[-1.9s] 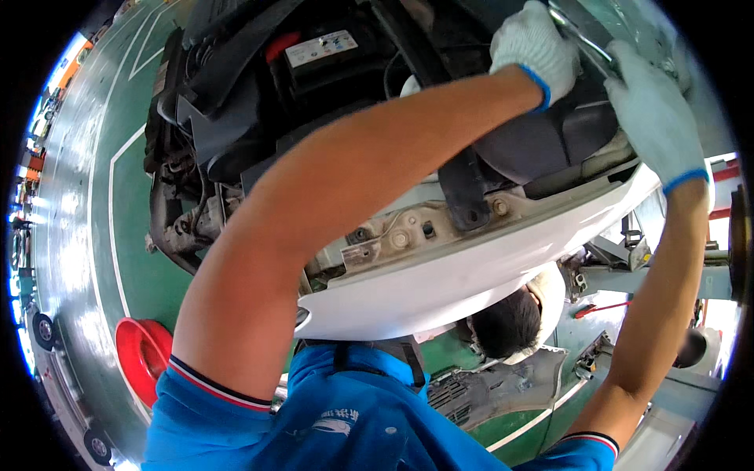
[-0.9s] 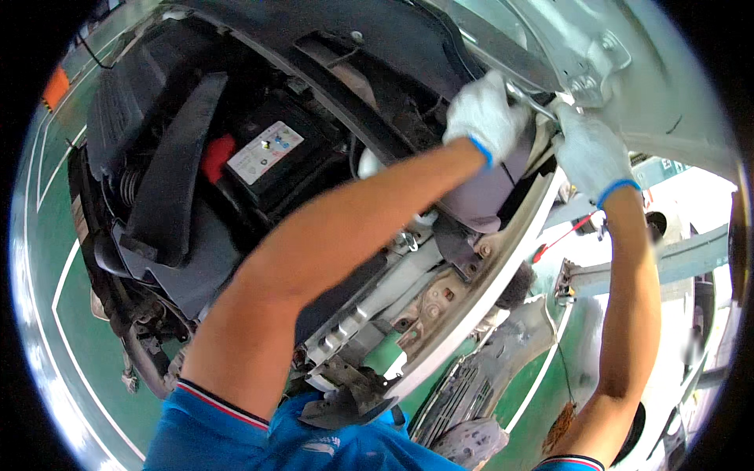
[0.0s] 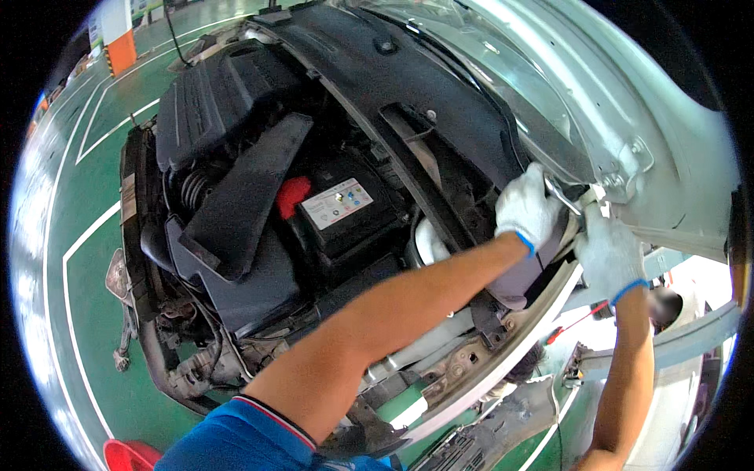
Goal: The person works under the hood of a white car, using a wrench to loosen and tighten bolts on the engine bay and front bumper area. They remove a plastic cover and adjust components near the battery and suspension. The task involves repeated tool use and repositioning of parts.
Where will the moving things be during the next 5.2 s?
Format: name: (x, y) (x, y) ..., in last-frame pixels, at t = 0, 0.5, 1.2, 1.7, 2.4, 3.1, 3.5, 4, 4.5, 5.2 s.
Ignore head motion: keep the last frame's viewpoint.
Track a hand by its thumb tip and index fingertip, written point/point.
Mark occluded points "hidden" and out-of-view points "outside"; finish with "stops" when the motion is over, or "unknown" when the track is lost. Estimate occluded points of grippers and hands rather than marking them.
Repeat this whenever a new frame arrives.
chrome ratchet wrench: (567, 201) (573, 207) (563, 202) (559, 200) (586, 211) (564, 202) (577, 191) (584, 203) stops
left hand: (558, 200)/(551, 189) (567, 204)/(556, 192) (567, 215)/(565, 209) (561, 215)/(562, 208) (574, 209)/(560, 194) (566, 217)/(565, 208) (578, 206)/(568, 199) (578, 206)/(568, 198) (576, 205)/(565, 190) (572, 210)/(570, 200)
right hand: (584, 235)/(592, 222) (590, 225)/(594, 213) (578, 233)/(588, 226) (573, 232)/(583, 222) (591, 215)/(599, 207) (578, 236)/(588, 228) (589, 209)/(592, 199) (592, 207)/(593, 192) (592, 206)/(596, 197) (591, 228)/(594, 204)

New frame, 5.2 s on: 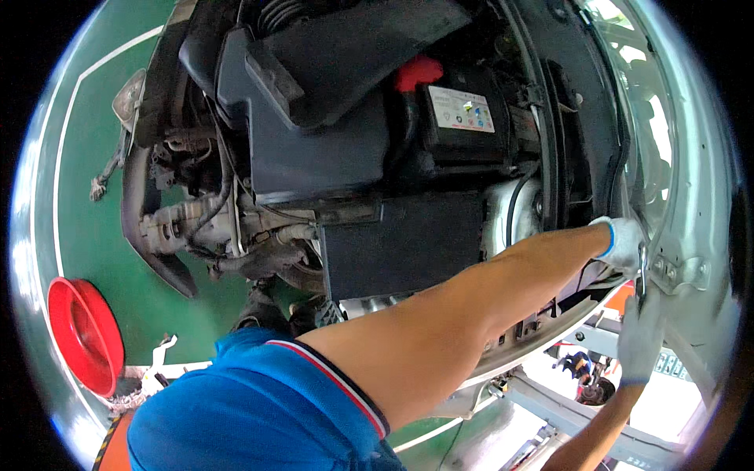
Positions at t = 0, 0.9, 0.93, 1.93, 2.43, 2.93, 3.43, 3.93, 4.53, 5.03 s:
chrome ratchet wrench: (642, 273) (640, 267) (640, 276) (636, 268) (636, 273) (634, 275) (635, 267) (637, 259) (636, 259) (632, 252)
left hand: (628, 271)/(629, 262) (631, 262)/(630, 249) (630, 263)/(630, 248) (633, 268)/(631, 251) (632, 266)/(631, 257) (631, 262)/(640, 237) (630, 259)/(633, 242) (639, 260)/(639, 248) (628, 270)/(628, 240) (624, 262)/(632, 230)
right hand: (634, 298)/(644, 282) (634, 277)/(645, 264) (632, 281)/(644, 268) (635, 265)/(641, 257) (641, 287)/(627, 292) (635, 294)/(640, 280) (633, 275)/(627, 278) (638, 276)/(637, 277) (639, 273)/(641, 258) (633, 264)/(627, 253)

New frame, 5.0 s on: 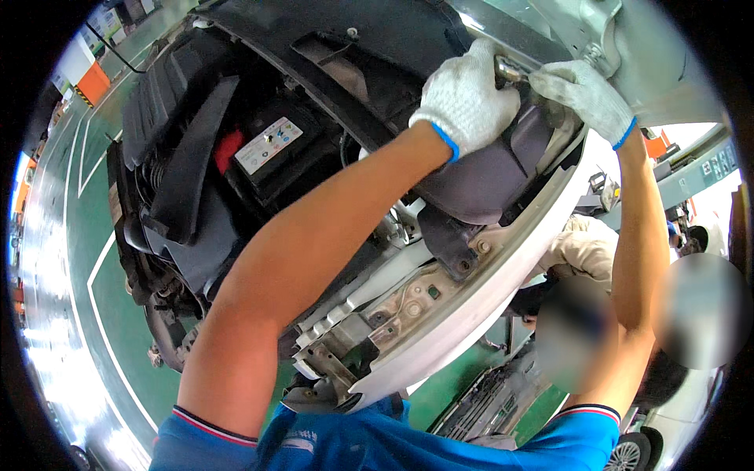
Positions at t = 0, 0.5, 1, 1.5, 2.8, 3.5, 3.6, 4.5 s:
chrome ratchet wrench: (520, 74) (513, 68) (524, 73) (535, 78) (521, 71) (538, 76) (524, 70) (541, 44)
left hand: (513, 92)/(490, 58) (513, 70)/(501, 55) (529, 68)/(527, 63) (538, 72)/(537, 72) (516, 65)/(511, 58) (536, 82)/(535, 74) (529, 82)/(527, 70) (460, 125)/(462, 112)
right hand: (533, 82)/(529, 82) (531, 83)/(535, 88) (541, 87)/(563, 106) (545, 87)/(567, 104) (537, 77)/(556, 81) (537, 87)/(569, 97) (532, 87)/(566, 97) (553, 64)/(557, 60)

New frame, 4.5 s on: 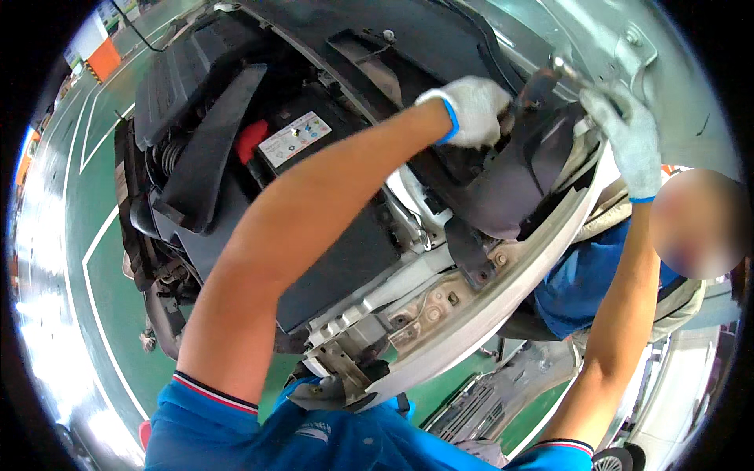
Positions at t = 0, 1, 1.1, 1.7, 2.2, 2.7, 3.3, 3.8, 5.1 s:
chrome ratchet wrench: (576, 77) (532, 91) (528, 86) (501, 59) (526, 64) (522, 58) (528, 63) (520, 64) (526, 64)
left hand: (490, 142)/(493, 130) (479, 116)/(480, 90) (483, 115)/(483, 83) (488, 87)/(469, 61) (513, 88)/(492, 54) (523, 57)/(518, 52) (518, 66)/(499, 46) (520, 69)/(520, 65) (526, 56)/(524, 60)
right hand: (585, 98)/(587, 93) (533, 109)/(539, 91) (530, 103)/(537, 84) (512, 89)/(519, 83) (546, 79)/(545, 60) (551, 72)/(540, 74) (545, 79)/(550, 61) (544, 73)/(542, 98) (542, 61)/(559, 83)

